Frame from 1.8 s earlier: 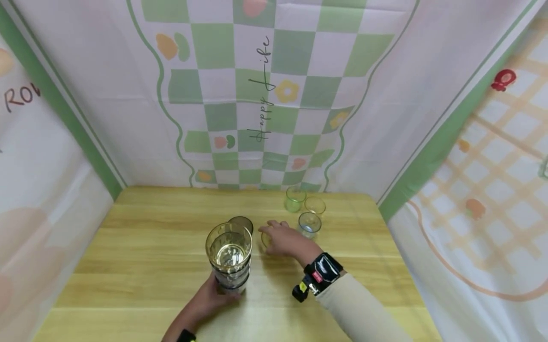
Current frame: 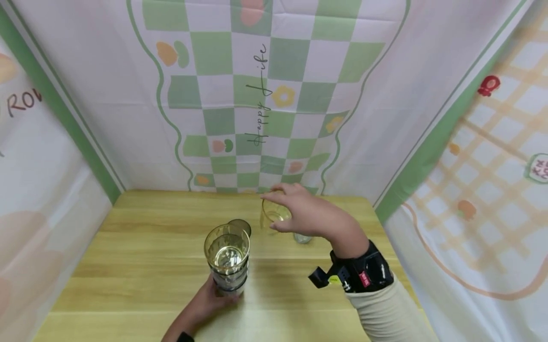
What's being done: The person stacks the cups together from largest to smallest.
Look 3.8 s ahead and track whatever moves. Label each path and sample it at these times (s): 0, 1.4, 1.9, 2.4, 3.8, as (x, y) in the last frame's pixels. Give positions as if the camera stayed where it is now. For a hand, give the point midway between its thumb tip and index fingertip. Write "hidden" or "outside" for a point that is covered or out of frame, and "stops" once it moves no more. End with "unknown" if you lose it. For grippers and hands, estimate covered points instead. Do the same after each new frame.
large amber transparent cup: (275, 215) (229, 215) (223, 236) (225, 244) (225, 244)
right hand: (277, 212) (225, 216) (219, 231) (244, 220) (289, 269)

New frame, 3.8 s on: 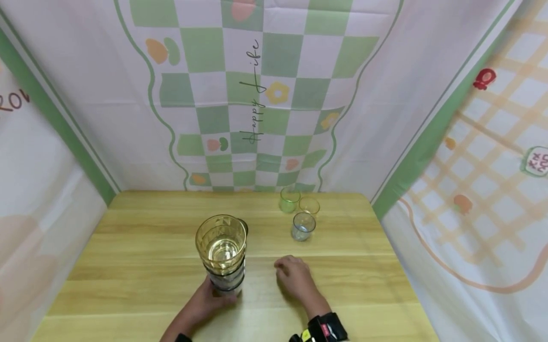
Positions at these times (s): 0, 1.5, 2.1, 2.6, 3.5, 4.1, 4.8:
smoky gray transparent cup: (244, 229) hidden hidden (262, 262) (270, 254) (270, 234) (270, 210)
right hand: (287, 267) (238, 228) (247, 244) (268, 261) (274, 253) (273, 229) (272, 211)

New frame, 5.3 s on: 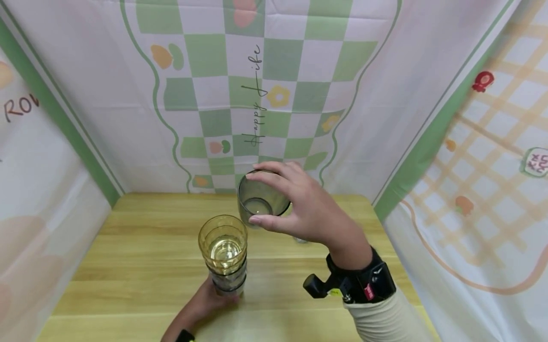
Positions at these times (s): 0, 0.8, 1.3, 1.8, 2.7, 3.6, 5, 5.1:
smoky gray transparent cup: (262, 198) (226, 222) (222, 234) stops
blue transparent cup: (305, 224) (305, 224) (305, 224) (305, 224) (305, 224) (300, 227) (295, 236) (295, 240)
right hand: (261, 200) (225, 226) (254, 216) (325, 236) (324, 267) (317, 226) (303, 235) (302, 239)

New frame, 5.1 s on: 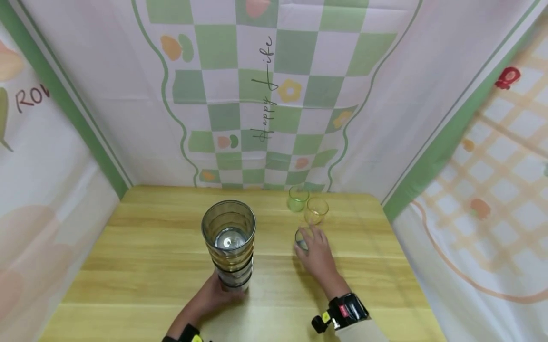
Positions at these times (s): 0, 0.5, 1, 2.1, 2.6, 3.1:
blue transparent cup: (304, 239) (300, 255) (298, 257) (299, 197) (272, 179) (229, 199)
right hand: (308, 236) (306, 252) (302, 255) (292, 182) (265, 169) (225, 198)

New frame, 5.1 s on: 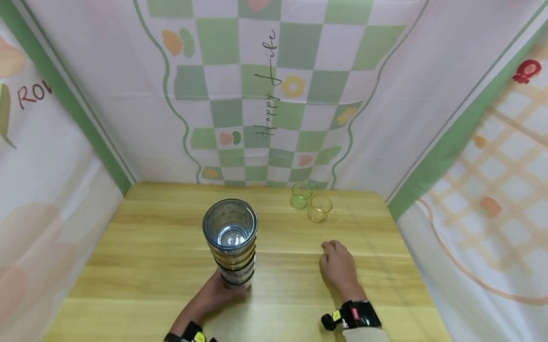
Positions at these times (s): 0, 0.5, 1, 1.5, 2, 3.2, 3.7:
small amber transparent cup: (319, 208) (319, 207) (314, 208) (312, 215) (305, 226) (295, 184) (248, 189)
right hand: (334, 248) (332, 205) (322, 199) (318, 210) (310, 226) (299, 184) (245, 190)

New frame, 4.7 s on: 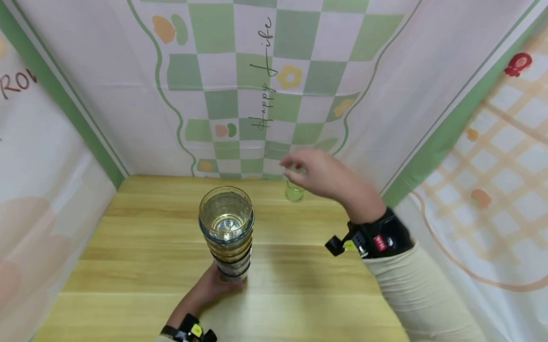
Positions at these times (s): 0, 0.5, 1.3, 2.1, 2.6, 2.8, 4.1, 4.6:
small green transparent cup: (295, 190) (295, 190) (293, 188) (290, 189) (286, 216) (284, 232) (280, 182) (233, 170)
right hand: (293, 174) (304, 244) (307, 191) (300, 187) (296, 214) (292, 234) (284, 178) (234, 164)

